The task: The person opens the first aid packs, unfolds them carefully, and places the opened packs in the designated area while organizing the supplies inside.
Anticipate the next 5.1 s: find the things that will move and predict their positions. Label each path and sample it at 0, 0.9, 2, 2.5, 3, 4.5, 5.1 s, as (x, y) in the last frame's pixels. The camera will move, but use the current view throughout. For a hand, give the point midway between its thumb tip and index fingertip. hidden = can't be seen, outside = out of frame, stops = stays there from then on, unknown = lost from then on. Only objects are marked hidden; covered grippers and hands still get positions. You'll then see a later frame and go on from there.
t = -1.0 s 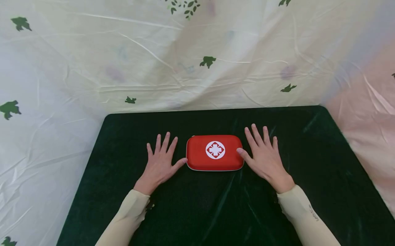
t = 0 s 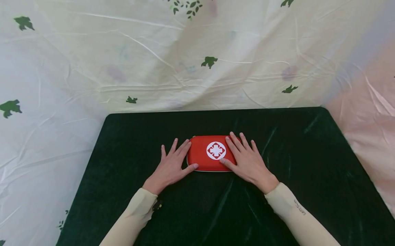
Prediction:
left hand: (195, 152) (188, 137) (195, 136) (194, 139) (192, 137) (184, 144) (182, 150)

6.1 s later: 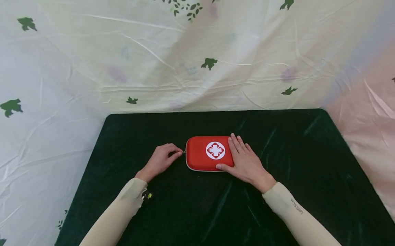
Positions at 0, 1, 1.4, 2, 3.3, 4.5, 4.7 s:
left hand: (183, 153) (183, 166) (185, 171) (190, 176) (203, 180) (197, 155) (197, 146)

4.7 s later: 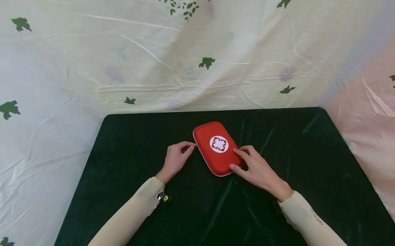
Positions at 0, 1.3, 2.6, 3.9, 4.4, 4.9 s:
left hand: (195, 146) (196, 140) (195, 153) (195, 167) (195, 170) (196, 171)
right hand: (233, 159) (218, 145) (218, 142) unknown

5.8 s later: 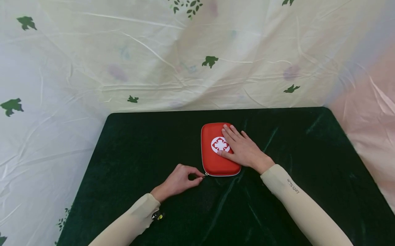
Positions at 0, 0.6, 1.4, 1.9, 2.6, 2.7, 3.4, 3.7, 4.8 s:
red zippered first aid case: (220, 149) (220, 148) (221, 150) (224, 153) stops
left hand: (204, 179) (202, 174) (193, 162) (193, 151) (195, 142) (196, 142) (195, 145) (193, 147) (192, 158)

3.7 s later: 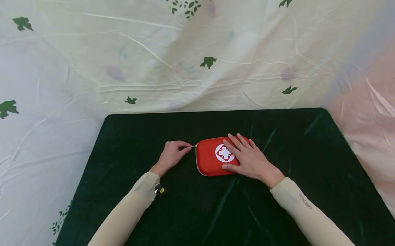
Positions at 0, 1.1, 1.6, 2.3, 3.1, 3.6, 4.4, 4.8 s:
left hand: (192, 148) (191, 159) (191, 166) (193, 173) (201, 180) (205, 181) (202, 144) (205, 141)

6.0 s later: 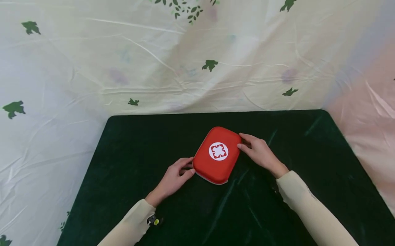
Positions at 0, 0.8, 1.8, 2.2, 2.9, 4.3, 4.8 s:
left hand: (195, 163) (193, 172) (194, 157) (195, 157) (196, 151) (203, 148) (199, 148)
right hand: (239, 140) (222, 134) (227, 138) (232, 144) (230, 156) (219, 165) (229, 162)

